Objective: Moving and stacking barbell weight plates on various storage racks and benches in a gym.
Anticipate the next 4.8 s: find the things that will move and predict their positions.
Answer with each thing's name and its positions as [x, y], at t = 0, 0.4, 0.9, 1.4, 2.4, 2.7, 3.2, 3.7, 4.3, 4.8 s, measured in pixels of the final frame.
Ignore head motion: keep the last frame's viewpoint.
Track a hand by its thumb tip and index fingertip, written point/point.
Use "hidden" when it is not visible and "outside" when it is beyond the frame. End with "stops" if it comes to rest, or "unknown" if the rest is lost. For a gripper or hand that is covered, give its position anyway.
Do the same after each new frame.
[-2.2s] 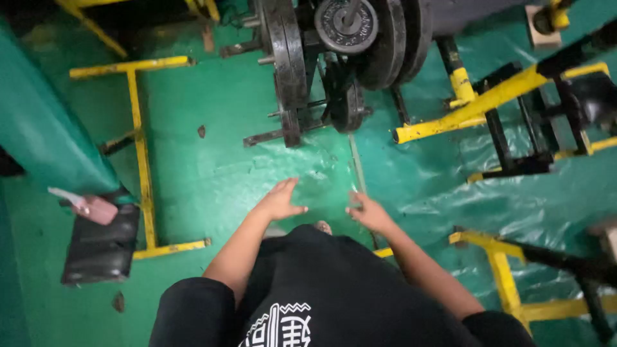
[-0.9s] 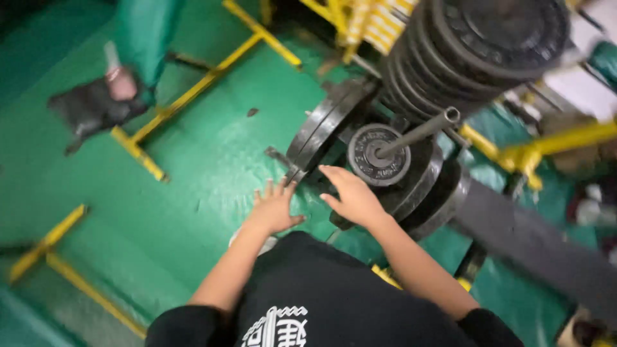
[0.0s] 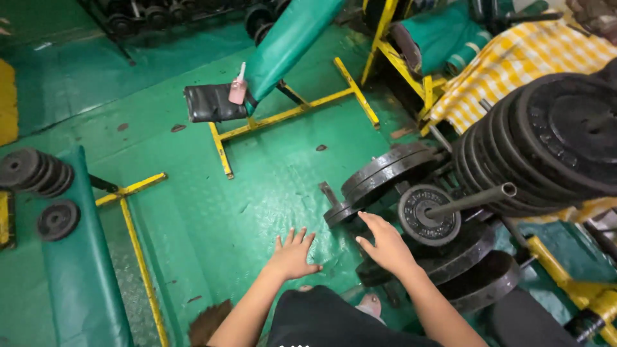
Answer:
small black weight plate: [429, 215] [429, 215] [429, 215] [429, 215] [452, 245] [453, 243] [449, 242] [444, 236] [449, 239] [484, 242]
left hand: [320, 271]/[312, 232] [360, 279]/[343, 240] [397, 282]/[381, 241] [402, 279]/[387, 239] [428, 266]/[386, 218] [428, 264]/[381, 218] [422, 260]/[377, 219] [420, 253]/[373, 212] [422, 259]/[383, 209] [442, 259]/[410, 205]
right hand: [360, 240]/[361, 211] [386, 252]/[380, 225] [437, 240]/[437, 222] [445, 230]/[453, 207] [425, 264]/[434, 206] [427, 264]/[440, 205] [424, 258]/[434, 201] [424, 251]/[432, 197] [425, 257]/[435, 199] [438, 254]/[454, 194]

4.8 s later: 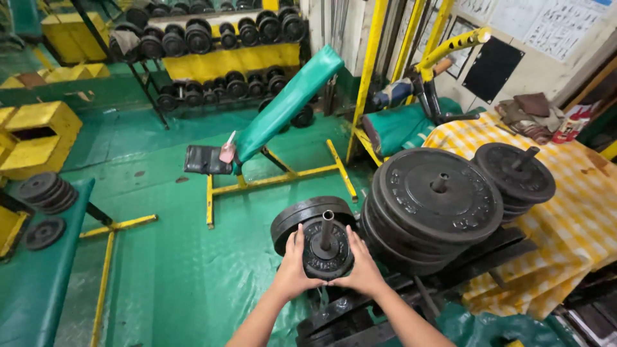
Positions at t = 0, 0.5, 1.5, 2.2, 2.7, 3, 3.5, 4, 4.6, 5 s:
small black weight plate: [326, 248] [310, 200] [86, 241] [79, 173] [40, 150] [21, 165] outside outside [47, 220] [57, 228]
left hand: [326, 285]/[297, 223] [323, 247]/[290, 176] [164, 287]/[121, 243] [145, 222]/[99, 204] [115, 200]/[71, 197] [97, 207]/[60, 209] [65, 221]/[23, 235] [70, 222]/[31, 238] [85, 262]/[72, 255] [86, 266]/[76, 261]
right hand: [330, 284]/[351, 226] [330, 245]/[360, 180] [171, 284]/[173, 223] [151, 219]/[142, 185] [112, 195]/[103, 171] [93, 201]/[84, 181] [64, 216]/[45, 205] [68, 220]/[55, 213] [102, 239]/[89, 234] [118, 242]/[98, 241]

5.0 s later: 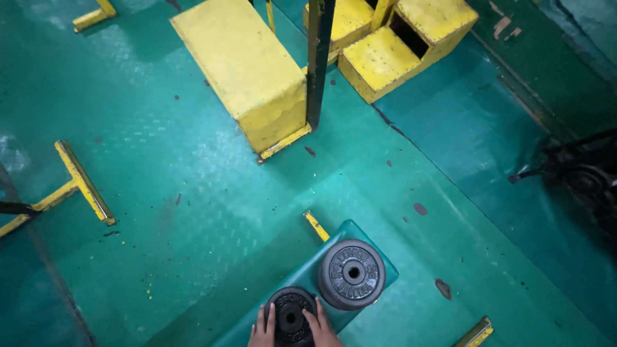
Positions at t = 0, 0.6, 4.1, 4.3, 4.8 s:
left hand: [271, 324]/[273, 301] outside/[273, 305] outside outside outside
right hand: [313, 330]/[303, 309] [308, 334]/[315, 294] unknown

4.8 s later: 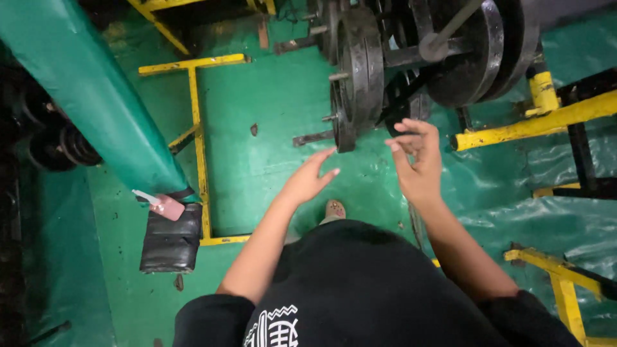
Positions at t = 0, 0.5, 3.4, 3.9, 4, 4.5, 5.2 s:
left hand: [337, 173]/[333, 148] [377, 140]/[373, 107] unknown
right hand: [396, 145]/[411, 124] [405, 118]/[415, 94] outside unknown

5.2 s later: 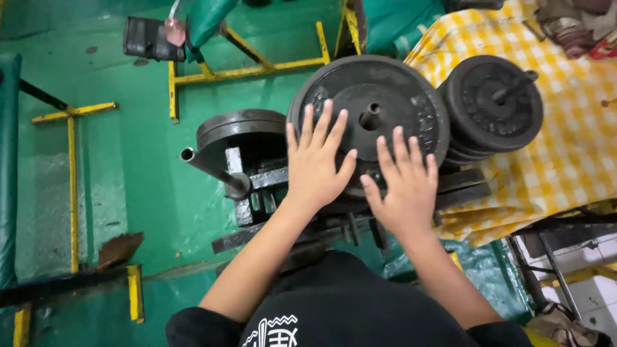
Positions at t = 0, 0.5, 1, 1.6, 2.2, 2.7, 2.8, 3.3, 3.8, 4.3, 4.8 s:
left hand: [354, 153]/[341, 107] [352, 154]/[346, 114] [351, 154]/[344, 113] [346, 142]/[325, 103] [324, 126]/[299, 99] [313, 125]/[297, 101] [313, 125]/[297, 102] [312, 129]/[297, 106] stops
right hand: [365, 178]/[382, 139] [370, 170]/[383, 138] [379, 166]/[385, 146] [409, 133]/[441, 101] [435, 125]/[450, 108] [436, 126]/[446, 111] [436, 129]/[446, 113] [433, 134]/[445, 115] [430, 139]/[430, 119] [435, 138]/[446, 115] [435, 138]/[445, 116]

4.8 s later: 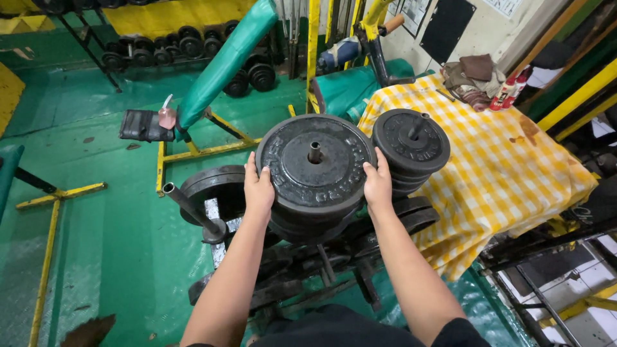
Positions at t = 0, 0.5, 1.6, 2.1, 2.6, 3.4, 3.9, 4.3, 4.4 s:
large black Standard weight plate: [315, 159] [317, 158] [318, 171] [321, 169] [319, 170] [316, 170] [284, 157] [232, 177] [205, 189]
left hand: [266, 168]/[253, 152] [265, 168]/[246, 156] [269, 177]/[255, 166] [260, 174]/[259, 163] [248, 171]/[259, 162] [246, 176]/[257, 165] [212, 181]/[216, 161] [182, 201]/[156, 186] [153, 215]/[127, 202]
right hand: [366, 164]/[373, 148] [371, 161]/[377, 145] [370, 175]/[376, 157] [387, 161]/[365, 158] [373, 173]/[373, 155] [368, 170]/[372, 137] [343, 164]/[351, 102] [292, 179]/[296, 112] [266, 187]/[269, 119]

